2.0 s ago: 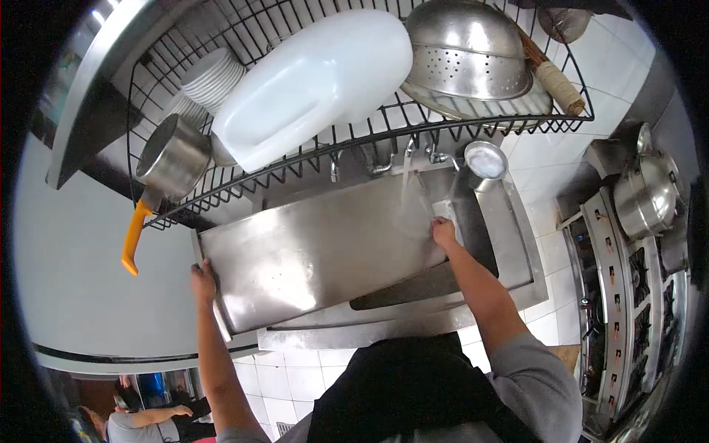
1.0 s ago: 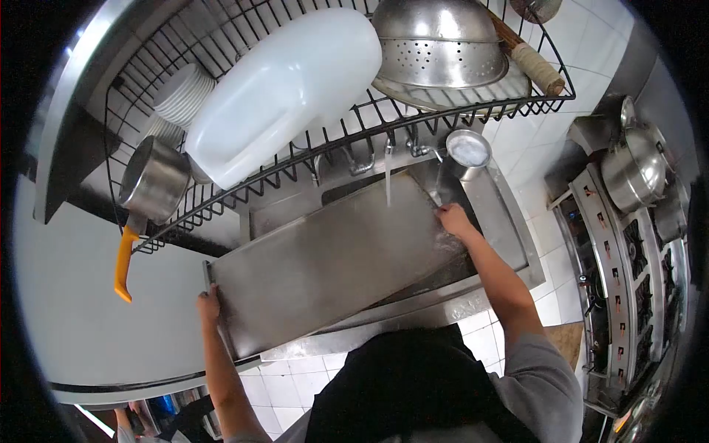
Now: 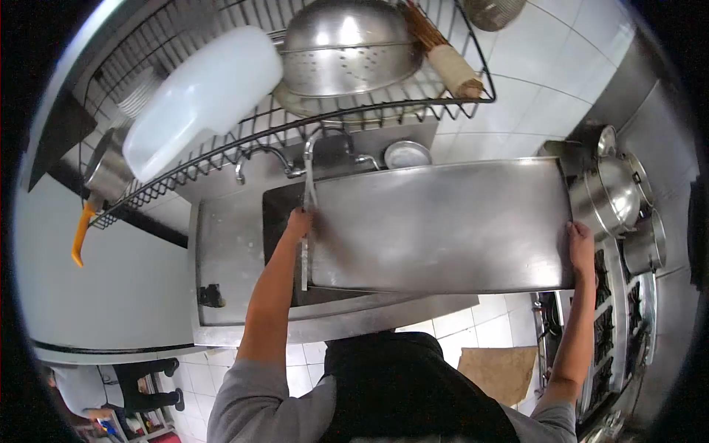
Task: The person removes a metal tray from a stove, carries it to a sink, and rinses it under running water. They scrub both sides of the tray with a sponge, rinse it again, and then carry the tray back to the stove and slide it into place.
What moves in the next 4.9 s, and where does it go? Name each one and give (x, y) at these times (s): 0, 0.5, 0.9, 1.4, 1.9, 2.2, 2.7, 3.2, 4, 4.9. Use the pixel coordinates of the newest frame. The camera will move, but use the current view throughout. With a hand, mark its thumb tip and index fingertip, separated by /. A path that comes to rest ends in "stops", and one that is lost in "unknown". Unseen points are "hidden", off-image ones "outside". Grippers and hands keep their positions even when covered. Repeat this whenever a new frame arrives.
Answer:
long steel drip tray: (439, 227) (488, 254) (469, 325) (539, 340) (551, 414) (552, 408) (553, 376) (525, 379) (517, 369) (523, 367)
left hand: (312, 208)/(309, 215) (329, 195)/(330, 200) (320, 247)/(324, 231) (461, 250)/(448, 234) (550, 303)/(536, 298) (553, 312)/(541, 308) (539, 309)/(528, 305) (487, 359)/(478, 363) (466, 380)/(461, 382) (470, 379)/(465, 377)
right hand: (570, 225)/(571, 229) (602, 301)/(604, 296) (563, 369)/(563, 361) (567, 388)/(559, 389) outside outside (554, 426)/(554, 424) (550, 393)/(544, 392) (558, 367)/(551, 368) (551, 372)/(551, 369)

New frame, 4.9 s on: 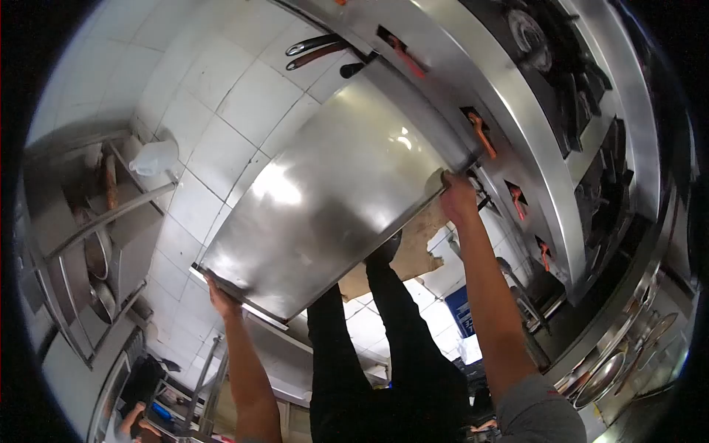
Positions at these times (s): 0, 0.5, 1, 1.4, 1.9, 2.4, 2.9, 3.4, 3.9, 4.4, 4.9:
long steel drip tray: (330, 194) (388, 142) hidden hidden hidden hidden hidden hidden hidden hidden hidden
grease-stained steel drip tray: hidden hidden hidden hidden (294, 12) (242, 92) (163, 208) (52, 329) hidden (49, 352) (52, 306)
left hand: (207, 277)/(216, 269) (266, 210)/(290, 202) (396, 74)/(412, 89) (311, 22)/(337, 34) (330, 26)/(339, 38) (194, 181)/(203, 199) (159, 333)/(171, 342) (165, 422)/(180, 418) outside (100, 436)/(101, 430) (80, 370)/(80, 363)
right hand: (446, 173)/(445, 164) (428, 267)/(427, 258) (456, 281)/(448, 275) (386, 277)/(379, 276) (373, 249)/(369, 246) (341, 103)/(331, 111) (226, 175)/(213, 188) unknown

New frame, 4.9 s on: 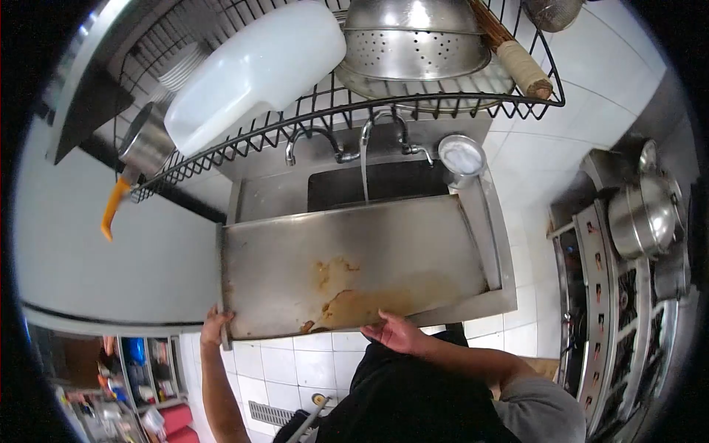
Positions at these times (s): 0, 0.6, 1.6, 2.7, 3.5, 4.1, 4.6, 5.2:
grease-stained steel drip tray: (352, 266) (357, 230) (362, 228) (341, 222) (331, 223) (317, 225) (316, 228) (314, 232)
soapy sponge: hidden hidden (459, 164) (350, 253) (339, 230) (343, 260) (339, 261) (318, 257)
left hand: (228, 316)/(224, 304) (259, 240)/(253, 243) (311, 272)/(299, 254) (270, 244)/(250, 238) (259, 244)/(252, 236) stops
right hand: (381, 309)/(369, 310) (372, 277)/(368, 268) (458, 173)/(463, 158) (361, 265)/(347, 262) (353, 251)/(338, 242) (343, 264)/(340, 263) (340, 270)/(336, 269) (321, 265)/(316, 265)

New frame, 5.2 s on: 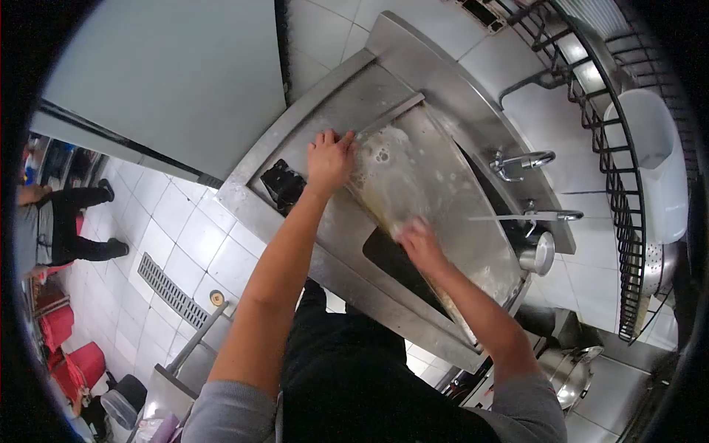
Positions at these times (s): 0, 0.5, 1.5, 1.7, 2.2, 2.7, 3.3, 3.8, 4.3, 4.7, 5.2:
grease-stained steel drip tray: (436, 210) (444, 206) (459, 221) (455, 223) (450, 232) (450, 235) (463, 246) (464, 244) (467, 244) (447, 237) (442, 233)
soapy sponge: (408, 228) (392, 131) (460, 184) (486, 231) (475, 239) (487, 284) (504, 253) (497, 308) (502, 320) (496, 310) (495, 303)
left hand: (352, 147)/(352, 133) (350, 150)/(350, 134) (365, 146)/(357, 130) (366, 147)/(359, 131) (369, 146)/(361, 131) (371, 147)/(362, 131) (435, 215)/(444, 190) (469, 264)/(485, 249) (362, 140)/(353, 128) (324, 149)/(313, 143) (297, 150)/(289, 139)
right hand: (403, 238)/(398, 234) (382, 155)/(378, 144) (442, 195)/(448, 182) (468, 235)/(482, 223) (458, 254)/(469, 236) (475, 291)/(487, 277) (490, 261)/(502, 251) (493, 318)/(501, 308) (496, 321)/(509, 319) (489, 313)/(502, 310) (488, 310)/(500, 303)

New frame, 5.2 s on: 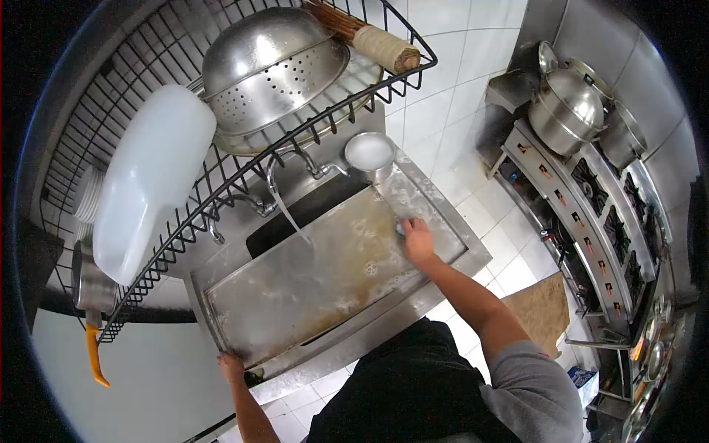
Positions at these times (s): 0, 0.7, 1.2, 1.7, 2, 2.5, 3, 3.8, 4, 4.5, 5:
grease-stained steel drip tray: (308, 277) (301, 291) (303, 285) (298, 283) (294, 284) (287, 288) (275, 297) (270, 304) (266, 305) (263, 303) (260, 298)
soapy sponge: (401, 228) (343, 277) (302, 316) (315, 316) (395, 266) (278, 335) (296, 329) (341, 303) (294, 326) (249, 344) (305, 323)
left hand: (232, 353)/(226, 353) (215, 349)/(215, 357) (234, 337)/(230, 347) (232, 333)/(230, 347) (233, 333)/(229, 347) (232, 333)/(230, 348) (232, 334)/(230, 350) (228, 335)/(231, 350) (223, 336)/(231, 351) stops
right hand: (409, 236)/(404, 222) (340, 294)/(337, 271) (314, 315)/(305, 310) (331, 310)/(326, 312) (383, 272)/(384, 273) (289, 338)/(286, 336) (311, 328)/(305, 325) (339, 309)/(335, 307) (301, 327)/(295, 327) (255, 341)/(243, 344) (310, 325)/(302, 328)

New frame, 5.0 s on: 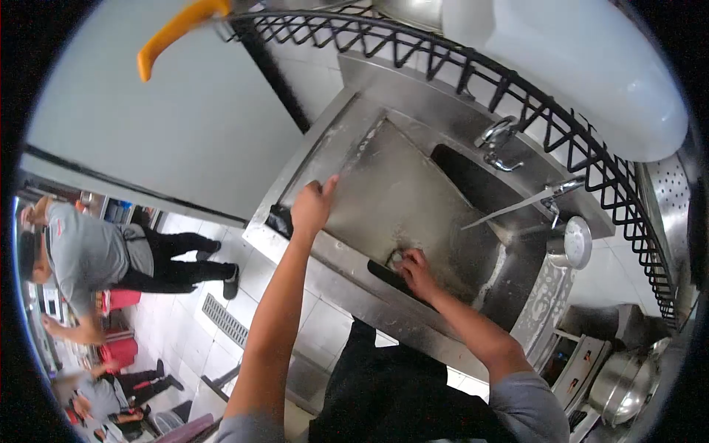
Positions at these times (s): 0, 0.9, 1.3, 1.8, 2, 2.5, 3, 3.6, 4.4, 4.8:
grease-stained steel drip tray: (410, 205) (419, 205) (419, 203) (421, 206) (421, 207) (409, 208) (398, 210) (397, 215) (382, 217) (410, 204)
soapy sponge: (397, 259) (373, 177) (365, 164) (422, 160) (390, 130) (339, 165) (330, 161) (310, 188) (299, 214) (380, 226)
left hand: (336, 178)/(321, 197) (336, 178)/(322, 195) (328, 177)/(322, 193) (331, 178)/(322, 193) (331, 178)/(322, 193) (321, 190)/(318, 201) (321, 196)/(319, 204) (318, 193)/(320, 196) (286, 198)/(316, 189) (345, 197)/(331, 188)
right hand: (396, 265)/(390, 260) (379, 192)/(377, 175) (372, 177)/(366, 157) (417, 169)/(418, 151) (394, 143)/(396, 129) (344, 191)/(335, 181) (333, 161)/(329, 154) (311, 199)/(309, 188) (306, 221)/(299, 208) (388, 250)/(388, 231)

